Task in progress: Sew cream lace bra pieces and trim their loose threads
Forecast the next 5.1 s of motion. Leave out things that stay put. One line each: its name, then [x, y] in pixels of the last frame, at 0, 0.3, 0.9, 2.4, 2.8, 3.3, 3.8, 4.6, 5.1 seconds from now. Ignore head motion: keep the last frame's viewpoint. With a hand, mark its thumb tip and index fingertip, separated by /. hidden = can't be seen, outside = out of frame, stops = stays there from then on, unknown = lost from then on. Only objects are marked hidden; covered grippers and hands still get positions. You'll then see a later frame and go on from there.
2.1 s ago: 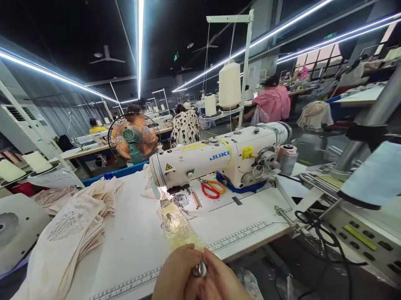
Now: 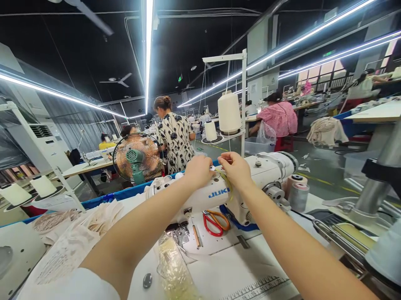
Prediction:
left hand: [215, 173]/[211, 169] [217, 172]/[212, 168] [218, 174]/[214, 170] [203, 177]/[205, 179] [203, 177]/[206, 179] [202, 177]/[205, 179] [202, 178]/[206, 180] [201, 180]/[206, 181] [202, 177]/[206, 180]
right hand: [219, 157]/[220, 156] [220, 159]/[220, 158] [221, 161]/[222, 160] [224, 171]/[227, 173] [216, 168]/[221, 170] [222, 176]/[221, 176] [214, 171]/[219, 171] [224, 170]/[226, 175] [226, 164]/[229, 166]

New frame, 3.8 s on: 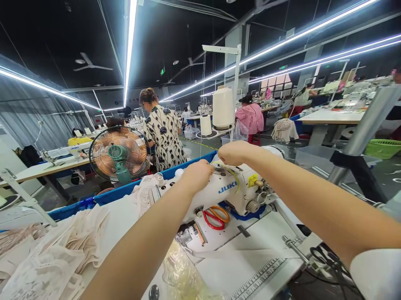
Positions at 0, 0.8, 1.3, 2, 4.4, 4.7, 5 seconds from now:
right hand: [218, 166]/[223, 165] [227, 164]/[231, 169] [231, 157]/[233, 159] [219, 167]/[221, 169] [221, 164]/[225, 162] unknown

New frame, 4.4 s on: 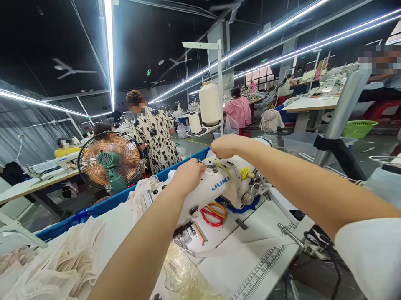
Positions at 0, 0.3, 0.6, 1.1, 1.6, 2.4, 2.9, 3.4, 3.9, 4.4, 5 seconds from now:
red and orange scissors: [212, 213] [212, 213] [212, 213] [212, 213] [212, 213] [209, 219] [218, 210] [232, 194] [219, 227] stops
left hand: [199, 171]/[204, 173] [200, 171]/[204, 174] [199, 171]/[203, 174] [200, 170]/[204, 173] [199, 166]/[201, 170] [199, 165]/[200, 168] [196, 162]/[198, 166] [197, 163]/[198, 167] [210, 188]/[214, 191] outside outside

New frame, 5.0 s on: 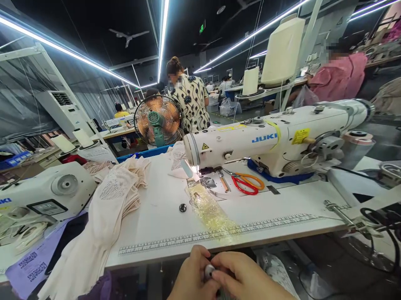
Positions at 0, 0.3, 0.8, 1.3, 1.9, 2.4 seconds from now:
metal bobbin case: [182, 208] [182, 208] [185, 208] [211, 237] [211, 245] [216, 256]
bobbin wound with white thread: [209, 271] [219, 261] [236, 260] [225, 240] hidden hidden
left hand: [220, 282]/[210, 261] [212, 262]/[211, 241] [184, 209]/[188, 209] [212, 243]/[211, 232] [214, 247]/[211, 241] [215, 253]/[217, 248]
right hand: [217, 276]/[215, 285] [226, 265]/[230, 277] [241, 266]/[246, 276] [233, 246]/[230, 251] [224, 256]/[210, 247] [225, 251]/[221, 260]

